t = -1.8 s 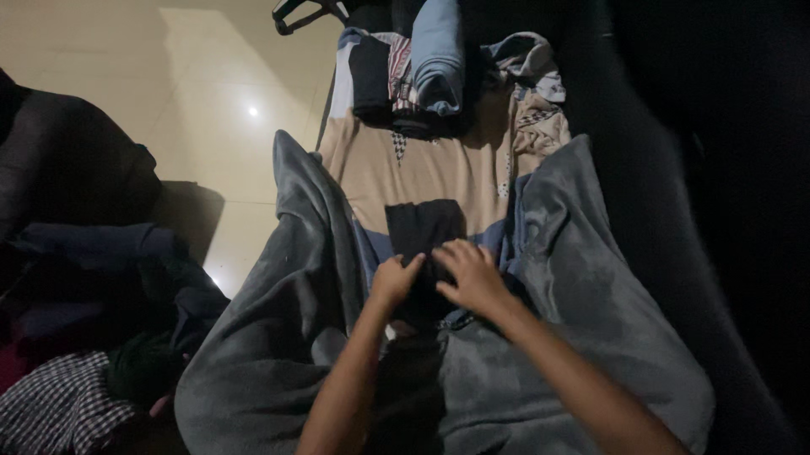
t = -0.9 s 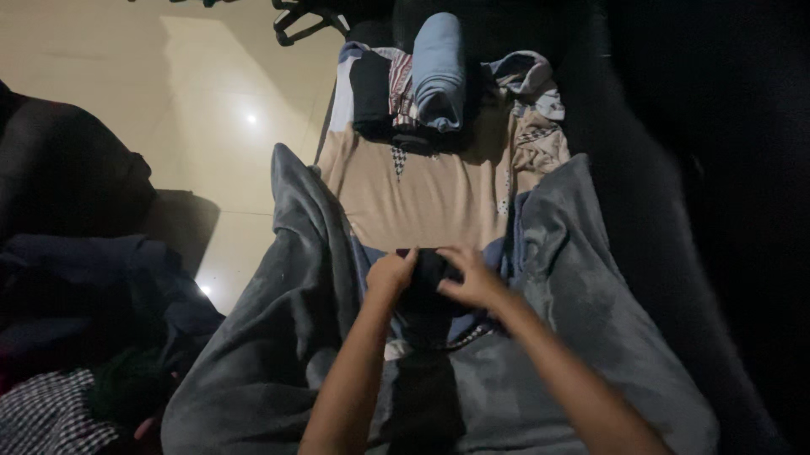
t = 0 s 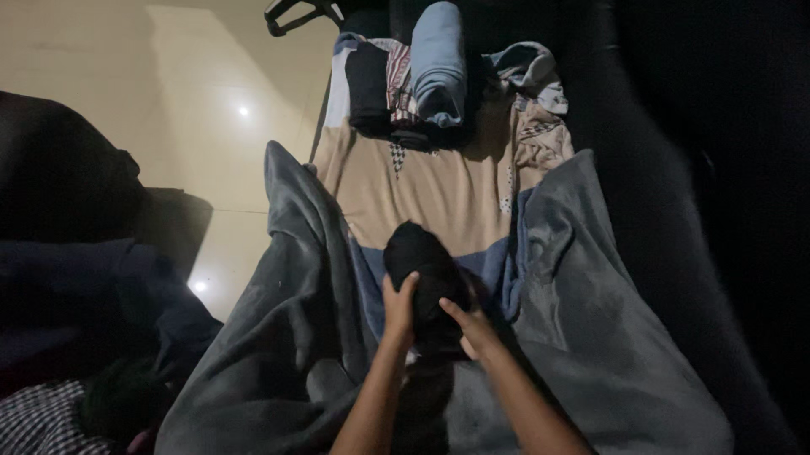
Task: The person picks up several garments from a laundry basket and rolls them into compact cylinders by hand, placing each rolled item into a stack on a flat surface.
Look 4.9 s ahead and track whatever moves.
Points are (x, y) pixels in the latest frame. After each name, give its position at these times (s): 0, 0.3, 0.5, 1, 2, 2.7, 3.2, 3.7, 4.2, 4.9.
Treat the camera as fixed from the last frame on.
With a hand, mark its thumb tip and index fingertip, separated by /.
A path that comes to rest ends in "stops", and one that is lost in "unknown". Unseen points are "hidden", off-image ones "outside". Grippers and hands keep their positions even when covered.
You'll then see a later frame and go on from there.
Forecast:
black garment: (424, 276) (460, 233) (506, 165) (511, 116) stops
black-and-white checkered garment: (44, 420) (44, 420) (44, 420) (44, 420) (44, 420) (44, 420) (44, 433) (393, 288) (467, 347) (459, 346)
left hand: (412, 274)/(401, 266) (448, 253)/(434, 240) (450, 236)/(449, 226) (456, 167)/(460, 166) (354, 317)/(368, 300) (138, 430)/(143, 414) (50, 444)/(39, 450) (290, 453)/(290, 429) (379, 279)/(378, 267) (400, 307)/(392, 289)
right hand: (444, 305)/(458, 278) (476, 272)/(472, 272) (523, 205)/(522, 199) (503, 138)/(517, 141) (461, 301)/(454, 280) (170, 336)/(165, 327) (199, 351)/(194, 348) (281, 282)/(268, 277) (497, 290)/(472, 280) (469, 326)/(492, 306)

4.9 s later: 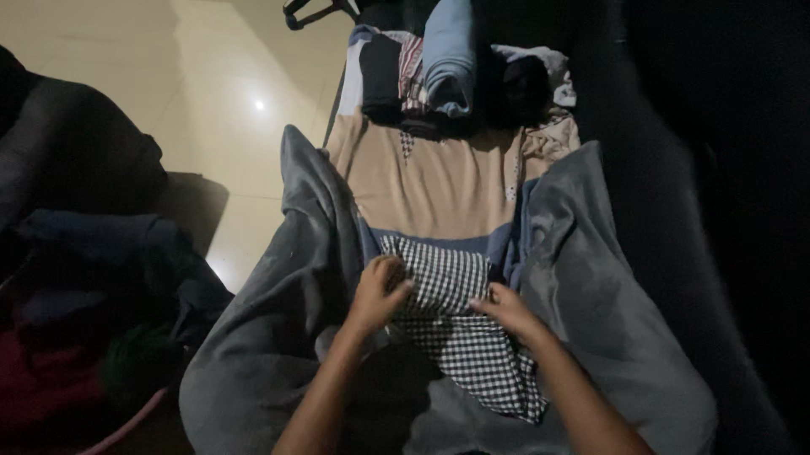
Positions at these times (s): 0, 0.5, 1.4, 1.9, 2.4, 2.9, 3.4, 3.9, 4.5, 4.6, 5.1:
black-and-white checkered garment: (462, 318) (452, 305) (486, 280) (447, 280) (450, 255) (422, 243) (419, 243) (422, 251) (424, 246) (424, 244) (426, 226)
left hand: (408, 278)/(400, 262) (456, 358)/(464, 304) (432, 329)/(422, 300) (434, 359)/(444, 327) (421, 382)/(441, 358) (436, 352)/(433, 327) (415, 352)/(410, 319) (406, 339)/(397, 321) (430, 334)/(421, 294) (436, 359)/(434, 314) (394, 305)/(386, 285)
right hand: (471, 301)/(492, 284) (501, 313)/(497, 308) (541, 226)/(518, 229) (493, 245)/(502, 242) (491, 154)/(506, 134) (463, 244)/(452, 240) (475, 330)/(477, 312) (481, 310)/(486, 305) (452, 317)/(460, 296) (433, 340)/(435, 309) (473, 299)/(471, 286)

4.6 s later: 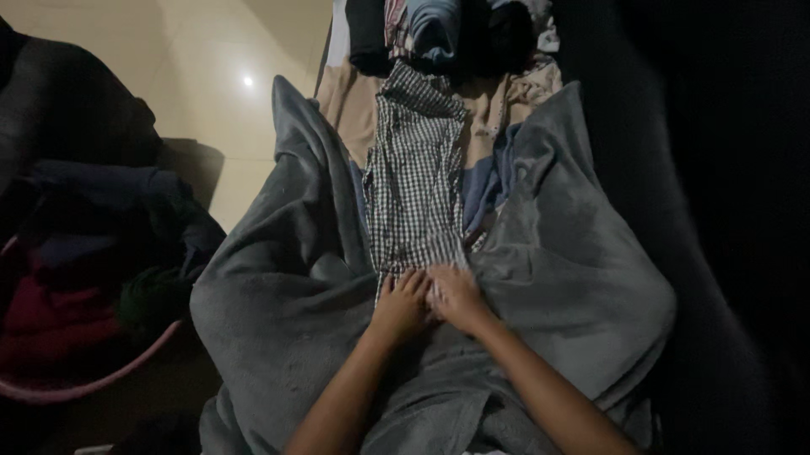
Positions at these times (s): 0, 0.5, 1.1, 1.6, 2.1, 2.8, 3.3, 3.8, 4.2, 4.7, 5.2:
black-and-white checkered garment: (420, 196) (421, 182) (419, 184) (423, 170) (419, 186) (421, 176) (428, 180) (430, 201) (420, 203) (441, 200) (437, 217)
left hand: (435, 309)/(431, 268) (393, 260)/(385, 243) (398, 264)/(397, 249) (402, 242)/(398, 231) (401, 253)/(396, 238) (383, 240)/(378, 234) (387, 227)/(380, 236) (408, 243)/(401, 227) (382, 255)/(384, 233) (391, 209)/(385, 218) (418, 282)/(412, 233)
right hand: (431, 294)/(433, 264) (469, 259)/(466, 247) (434, 282)/(427, 256) (476, 238)/(478, 220) (448, 248)/(454, 226) (462, 262)/(463, 228) (472, 223)/(475, 218) (465, 245)/(476, 227) (462, 270)/(445, 238) (488, 214)/(491, 195) (461, 277)/(453, 246)

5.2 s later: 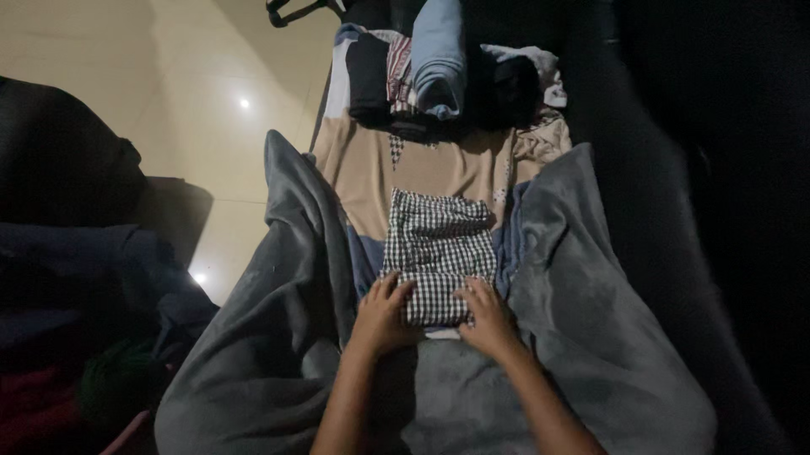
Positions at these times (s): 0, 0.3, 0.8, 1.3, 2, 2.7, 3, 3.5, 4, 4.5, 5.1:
black-and-white checkered garment: (438, 265) (438, 257) (441, 291) (430, 294) (433, 280) (503, 150) (510, 45) (483, 66) stops
dark green knit garment: (118, 377) (118, 377) (118, 377) (118, 377) (118, 377) (118, 377) (118, 377) (118, 377) (118, 377) (118, 377) (143, 367)
left hand: (415, 336)/(410, 281) (402, 294)/(394, 279) (391, 280)/(383, 271) (382, 278)/(364, 272) (435, 294)/(404, 280) (500, 195)/(475, 164) (483, 120)/(469, 101) (437, 189)/(438, 184) (414, 306)/(416, 286) (188, 419)/(193, 388) (158, 359)/(161, 368)
right hand: (462, 326)/(454, 292) (467, 303)/(470, 264) (488, 292)/(498, 260) (433, 328)/(437, 292) (435, 266)/(431, 279) (505, 232)/(503, 227) (511, 92)/(520, 93) (486, 192)/(485, 180) (467, 312)/(454, 293) (313, 356)/(298, 337) (165, 401)/(164, 395)

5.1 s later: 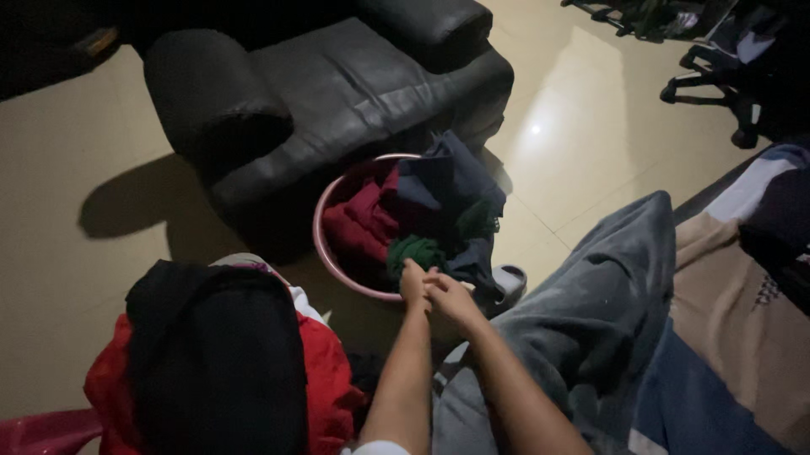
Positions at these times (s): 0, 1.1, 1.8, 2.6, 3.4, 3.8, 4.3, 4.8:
dark green knit garment: (414, 255) (758, 407) outside (740, 408) (682, 445) (772, 439) (743, 369) (802, 385)
left hand: (423, 258)/(416, 265) (698, 326)/(709, 326) outside (693, 324)/(673, 315) (629, 357)/(644, 395) (805, 236)/outside (666, 402)/(654, 378) (707, 426)/(726, 411)
right hand: (428, 288)/(424, 283) outside/(773, 436) outside (794, 422)/(798, 409) outside outside outside outside

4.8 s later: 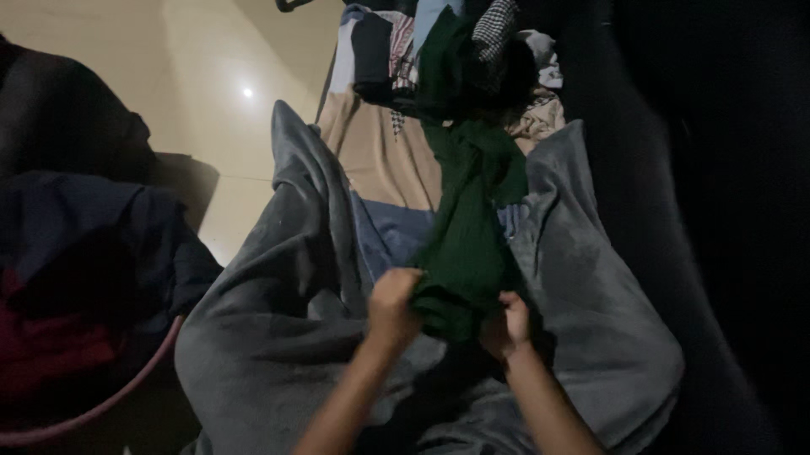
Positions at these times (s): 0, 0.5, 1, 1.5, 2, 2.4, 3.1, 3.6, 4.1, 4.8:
dark green knit garment: (466, 209) (449, 247) (436, 232) (426, 222) (425, 228) (421, 251) (431, 195) (424, 249) (432, 238) (427, 224)
left hand: (423, 293)/(421, 275) (420, 397)/(431, 393) (415, 381)/(435, 360) (404, 325)/(411, 303) (430, 363)/(414, 292) (426, 382)/(435, 372) (418, 371)/(427, 346) (422, 368)/(427, 336) (413, 304)/(393, 283) (425, 298)/(418, 293)
right hand: (505, 289)/(481, 283) (486, 200)/(461, 204) (461, 106)/(466, 72) (467, 389)/(450, 329) (460, 341)/(458, 318) (435, 217)/(430, 216) (461, 51)/(471, 42) (466, 247)/(458, 227) (455, 360)/(453, 304) (439, 359)/(425, 310)

